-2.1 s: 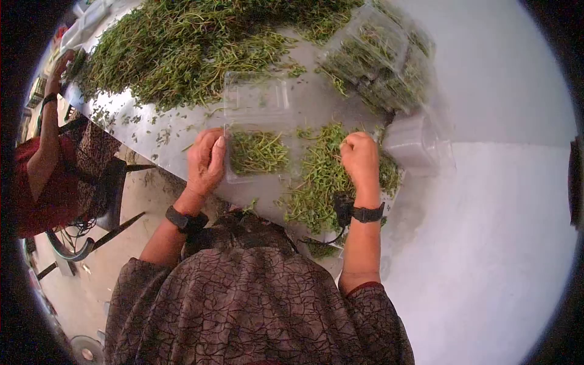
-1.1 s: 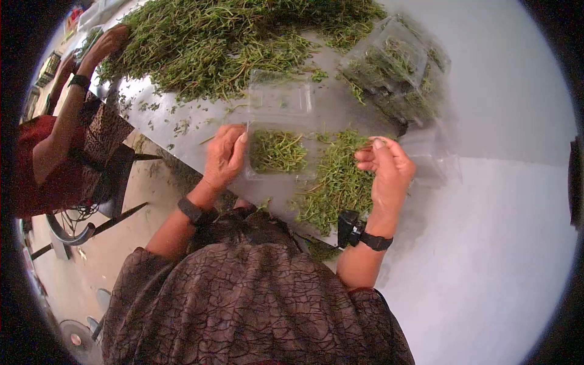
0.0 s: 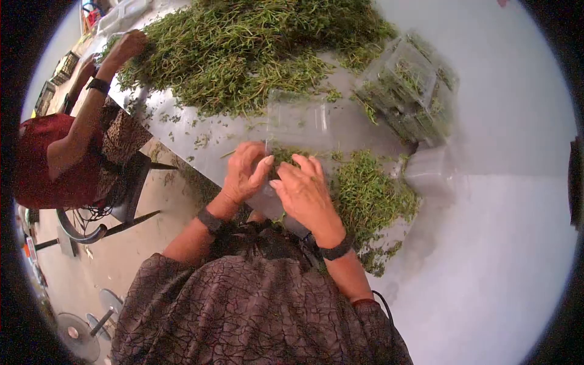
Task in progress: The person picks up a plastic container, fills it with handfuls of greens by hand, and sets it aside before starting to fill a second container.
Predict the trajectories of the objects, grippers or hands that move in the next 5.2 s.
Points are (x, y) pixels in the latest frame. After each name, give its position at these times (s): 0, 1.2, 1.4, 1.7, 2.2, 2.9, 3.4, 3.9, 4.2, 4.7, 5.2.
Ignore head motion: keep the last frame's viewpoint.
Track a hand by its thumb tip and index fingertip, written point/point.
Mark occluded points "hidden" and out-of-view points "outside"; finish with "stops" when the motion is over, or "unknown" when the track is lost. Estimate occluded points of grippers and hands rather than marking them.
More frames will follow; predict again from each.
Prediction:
left hand: (266, 157)/(264, 153) (266, 158)/(263, 150) (275, 175)/(275, 164) (291, 198)/(289, 184) (285, 197)/(289, 182) (287, 189)/(278, 182) (291, 189)/(290, 176) (287, 186)/(282, 175) (284, 189)/(285, 174) (252, 151)/(254, 146) (254, 158)/(259, 153)
right hand: (275, 182)/(283, 173) (367, 203)/(370, 198) (371, 206)/(372, 203) (363, 206)/(364, 203) (322, 175)/(325, 167) (302, 187)/(311, 178) (295, 180)/(303, 172) (306, 182)/(312, 169) (306, 183)/(312, 169) (356, 186)/(362, 175) (374, 189)/(380, 182)

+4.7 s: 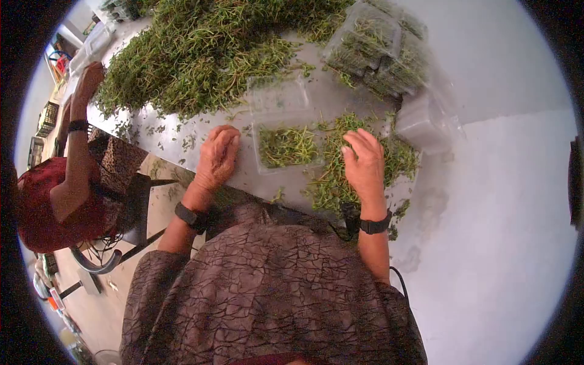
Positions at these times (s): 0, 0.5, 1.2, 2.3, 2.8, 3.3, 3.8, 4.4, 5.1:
small green sprig: hidden hidden (356, 140) (359, 114) (293, 127) hidden hidden hidden hidden
right hand: (345, 149)/(348, 138) (366, 151)/(370, 143) (355, 144)/(356, 143) (360, 123)/(356, 116) (297, 129)/(297, 127) (315, 137)/(313, 129) (320, 142)/(315, 131) (366, 172)/(367, 161) (386, 156)/(386, 153)

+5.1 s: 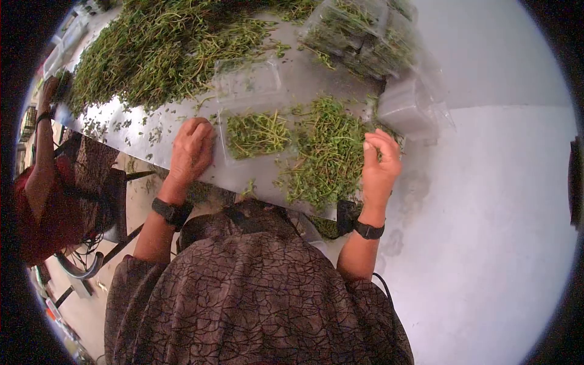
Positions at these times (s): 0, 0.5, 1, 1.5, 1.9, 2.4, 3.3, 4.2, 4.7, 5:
left hand: (209, 134)/(210, 129) (208, 136)/(208, 130) (208, 134)/(209, 130) (209, 135)/(209, 131) (204, 134)/(206, 132) (287, 200)/(300, 188) (313, 177)/(319, 170) (325, 182)/(343, 168) (258, 126)/(266, 109) (250, 129)/(257, 117)
right hand: (367, 144)/(368, 140) (303, 129)/(302, 124) (300, 137)/(298, 130) (327, 147)/(330, 136) (343, 186)/(345, 181) (345, 191)/(346, 188) (351, 180)/(349, 181) stops

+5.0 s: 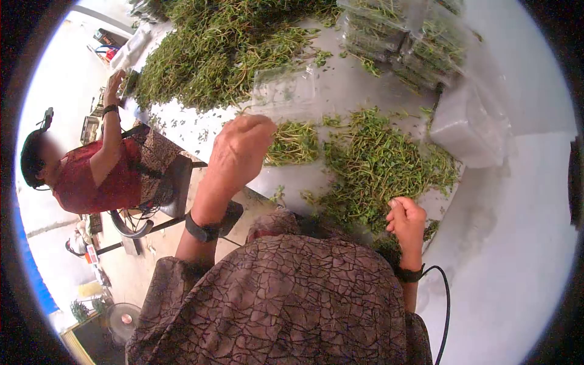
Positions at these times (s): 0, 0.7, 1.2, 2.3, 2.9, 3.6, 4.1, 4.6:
left hand: (266, 139)/(273, 128) (317, 161)/(332, 150) (358, 173)/(374, 165) (301, 165)/(310, 152) (330, 185)/(338, 176) (361, 213)/(364, 200) (353, 195)/(365, 185) (356, 176)/(366, 170)

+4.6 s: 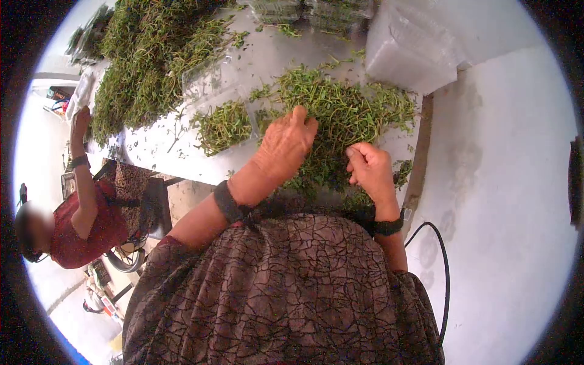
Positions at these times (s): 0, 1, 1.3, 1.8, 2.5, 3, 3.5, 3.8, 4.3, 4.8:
open clear plastic clamshell container: (216, 103) (216, 103) (216, 103) (216, 103) (216, 103) (216, 103) (213, 111) (217, 109) (198, 115) (198, 115)
left hand: (299, 138)/(307, 127) (307, 150)/(313, 140) (252, 124)/(254, 119) (217, 134)/(219, 124) (220, 146)/(218, 134) (210, 148)/(207, 140) (204, 154)/(202, 139) (209, 155)/(207, 143) (189, 138)/(184, 126) (180, 143)/(175, 126)
right hand: (348, 150)/(346, 156) (348, 150)/(346, 153) (349, 151)/(346, 154) (348, 150)/(346, 153) (349, 151)/(347, 154) (344, 141)/(342, 139) (206, 147)/(200, 131) (218, 145)/(220, 128) (238, 90)/(235, 71) (208, 27)/(213, 11)

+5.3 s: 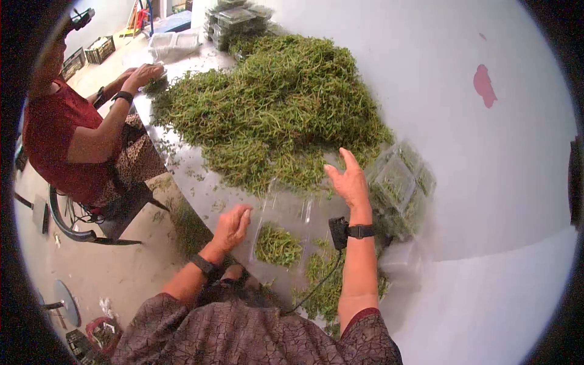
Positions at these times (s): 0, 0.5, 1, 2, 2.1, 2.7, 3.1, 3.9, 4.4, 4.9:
handful of leafy greens: hidden hidden (311, 108) (328, 154) (333, 164) (358, 239) (374, 258) stops
right hand: (326, 167)/(342, 149) (304, 130)/(328, 107) (302, 121)/(316, 102) (336, 162)/(346, 150) (342, 172)/(351, 162) (362, 254)/(375, 238) (365, 282)/(381, 269) (401, 242)/(409, 238) (400, 230)/(408, 228) (389, 208)/(378, 208)

